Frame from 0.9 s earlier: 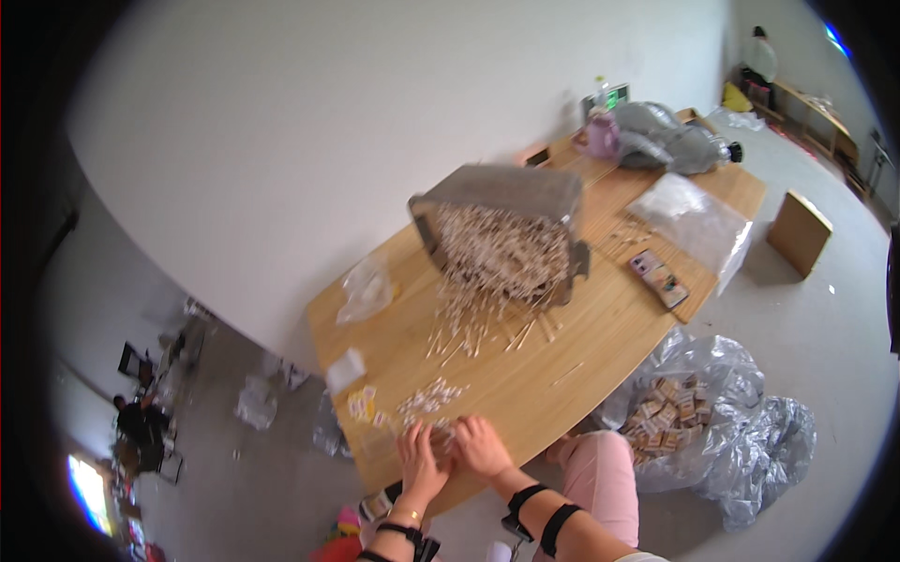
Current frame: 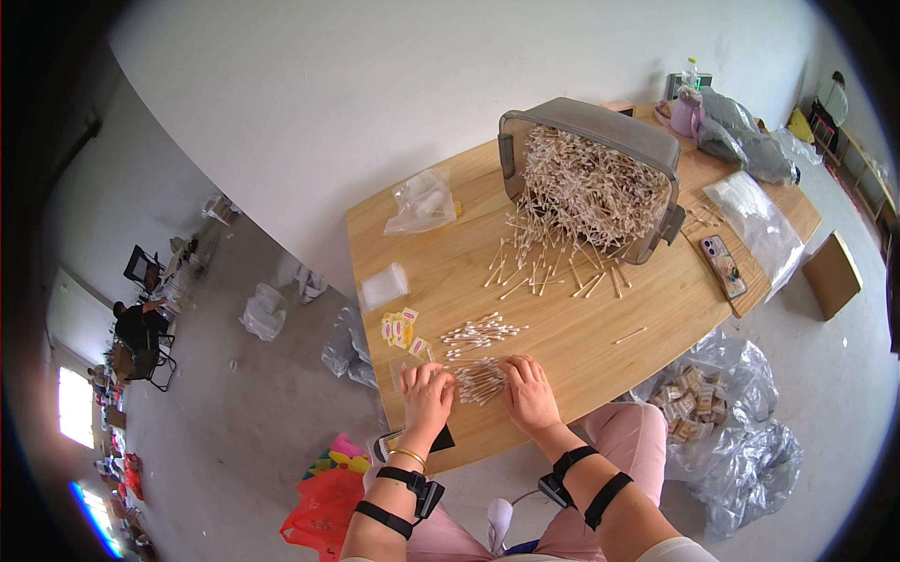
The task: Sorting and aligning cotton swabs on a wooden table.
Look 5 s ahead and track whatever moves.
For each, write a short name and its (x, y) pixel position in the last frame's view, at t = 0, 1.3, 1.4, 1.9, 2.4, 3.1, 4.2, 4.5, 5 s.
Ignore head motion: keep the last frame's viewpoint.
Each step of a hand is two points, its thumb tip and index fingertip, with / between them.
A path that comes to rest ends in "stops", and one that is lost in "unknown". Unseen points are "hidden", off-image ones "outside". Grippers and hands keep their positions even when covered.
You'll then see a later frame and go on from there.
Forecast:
left hand: (450, 388)/(450, 382) (474, 387)/(474, 369) (485, 393)/(477, 368) (495, 404)/(477, 370) (493, 401)/(477, 370) (492, 405)/(469, 372) unknown
right hand: (508, 384)/(503, 365) (509, 384)/(504, 363) (510, 384)/(505, 361) (503, 384)/(502, 357) (484, 390)/(491, 359) (510, 389)/(520, 354) stops

